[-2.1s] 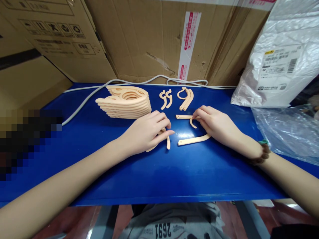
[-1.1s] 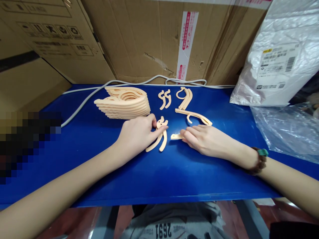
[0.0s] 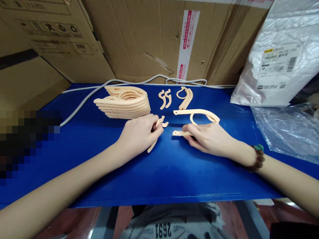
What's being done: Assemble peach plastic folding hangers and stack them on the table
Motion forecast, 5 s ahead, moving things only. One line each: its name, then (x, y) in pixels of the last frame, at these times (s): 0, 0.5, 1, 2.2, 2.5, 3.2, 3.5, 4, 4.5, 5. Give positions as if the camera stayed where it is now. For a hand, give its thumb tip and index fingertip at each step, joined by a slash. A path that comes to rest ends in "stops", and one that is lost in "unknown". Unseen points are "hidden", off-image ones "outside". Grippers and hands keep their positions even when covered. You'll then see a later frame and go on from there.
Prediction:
peach folding hanger body with hook: (198, 119) (198, 118) (197, 120) (196, 121) (195, 122) (194, 125) (195, 123) stops
small peach hanger end piece: (156, 134) (156, 129) (166, 118) (168, 136) (168, 137) (170, 138) (170, 138) (168, 138) (168, 139) (167, 142)
left hand: (161, 124)/(154, 131) (161, 122)/(154, 131) (165, 120)/(167, 124) (174, 142)/(164, 133) (175, 141)/(164, 133) (175, 139)/(162, 138) (174, 139)/(163, 137) (173, 138)/(163, 137) (172, 137)/(161, 139) (173, 141)/(162, 141)
right hand: (187, 136)/(186, 133) (184, 137)/(186, 135) (185, 138)/(182, 134) (183, 141)/(182, 136) (184, 141)/(181, 136) (183, 142)/(182, 142) (185, 142)/(184, 143) (184, 141)/(184, 138) stops

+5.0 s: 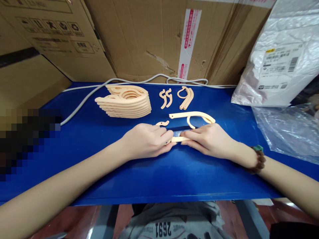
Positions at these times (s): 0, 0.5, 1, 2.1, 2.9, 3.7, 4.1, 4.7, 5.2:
peach folding hanger body with hook: (195, 121) (196, 121) (191, 121) (194, 126) (197, 127) (195, 126) (189, 135) (183, 146) (181, 156)
small peach hanger end piece: (167, 141) (168, 138) (166, 134) (170, 117) (176, 123) (179, 136) (176, 136) (175, 132) (181, 138)
left hand: (174, 140)/(163, 141) (173, 136)/(164, 137) (171, 133)/(164, 129) (164, 132)/(170, 136) (161, 127)/(169, 130) (171, 136)/(171, 134) (168, 133)/(174, 132) (176, 136)/(172, 130) (178, 144)/(176, 139)
right hand: (184, 142)/(182, 138) (184, 139)/(183, 136) (195, 123)/(195, 122) (197, 118)/(196, 119) (199, 118)/(200, 118) (196, 120)/(197, 120) (192, 132)/(191, 132) (185, 143)/(188, 144) (186, 125)/(181, 126)

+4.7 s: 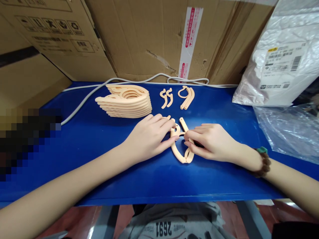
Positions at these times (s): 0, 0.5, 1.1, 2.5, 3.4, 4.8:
peach folding hanger body with hook: (184, 146) (182, 157) (176, 149) (176, 138) (175, 133) (173, 130)
small peach hanger end piece: (176, 132) (182, 138) (186, 139) (178, 120) (178, 118) (174, 116)
small peach hanger end piece: (168, 118) (168, 118) (172, 115) (236, 140) (195, 127) (198, 146)
left hand: (177, 136)/(173, 130) (179, 144)/(177, 139) (176, 139)/(176, 140) (181, 144)/(180, 141) (181, 140)/(181, 137) (178, 137)/(176, 133)
right hand: (186, 143)/(189, 144) (188, 126)/(182, 126) (179, 112)/(179, 113) (203, 118)/(199, 110) (209, 123)/(203, 103) (196, 134)/(201, 131)

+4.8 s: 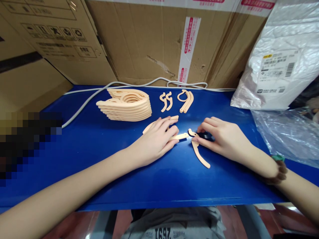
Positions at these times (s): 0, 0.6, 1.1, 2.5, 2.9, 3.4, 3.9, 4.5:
small peach hanger end piece: (173, 119) (174, 119) (174, 119) (178, 120) (179, 121) stops
small peach hanger end piece: (197, 149) (204, 152) (197, 134) (198, 136) (194, 137) (194, 137) (195, 140) (198, 143)
left hand: (177, 140)/(175, 137) (179, 140)/(176, 137) (178, 140)/(175, 137) (181, 142)/(180, 140) (180, 143)/(179, 143) (181, 143)/(179, 143) stops
right hand: (195, 137)/(200, 134) (199, 143)/(198, 141) (200, 135)/(194, 130) (192, 139)/(193, 144) (193, 141)/(191, 137) (193, 141)/(188, 136) (194, 142)/(190, 136) (191, 144)/(192, 140)

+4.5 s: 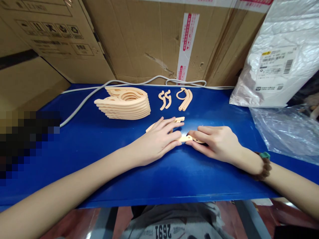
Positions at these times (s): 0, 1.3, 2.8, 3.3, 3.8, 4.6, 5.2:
peach folding hanger body with hook: (171, 132) (173, 146) (171, 143) (171, 143) (169, 143) (171, 141) (172, 138)
small peach hanger end piece: (179, 120) (174, 118) (171, 116) (171, 116) (168, 114) (173, 117) (178, 122)
small peach hanger end piece: (197, 140) (207, 155) (197, 139) (196, 137) (182, 145) (182, 146) (184, 138)
left hand: (180, 143)/(178, 143) (179, 140)/(179, 135) (176, 136)/(175, 124) (176, 135)/(174, 125) (174, 132)/(172, 115) (174, 135)/(177, 119) (175, 139)/(179, 122)
right hand: (190, 142)/(191, 137) (193, 167)/(192, 146) (187, 161)/(193, 157) (187, 162)/(196, 138) (185, 163)/(182, 151) (189, 155)/(179, 150) (188, 144)/(184, 140)

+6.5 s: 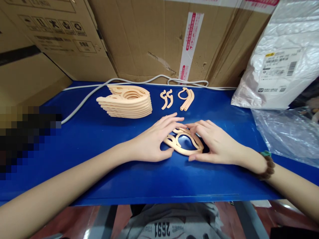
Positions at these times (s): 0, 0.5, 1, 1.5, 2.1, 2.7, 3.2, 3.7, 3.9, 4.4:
peach folding hanger body with hook: (186, 141) (185, 138) (184, 136) (145, 81) (130, 89) stops
small peach hanger end piece: (172, 142) (172, 143) (170, 141) (122, 90) (114, 93) stops
small peach hanger end piece: (179, 131) (177, 130) (175, 127) (124, 73) (117, 84) stops
left hand: (171, 148)/(187, 128) (181, 157)/(185, 120) (180, 149)/(185, 118) (142, 103)/(136, 44) (125, 101)/(125, 72) (126, 101)/(125, 75) (127, 101)/(127, 75) (127, 101)/(126, 75) stops
right hand: (188, 159)/(191, 140) (190, 154)/(193, 135) (190, 154)/(190, 132) (193, 151)/(187, 119) (192, 150)/(184, 125) stops

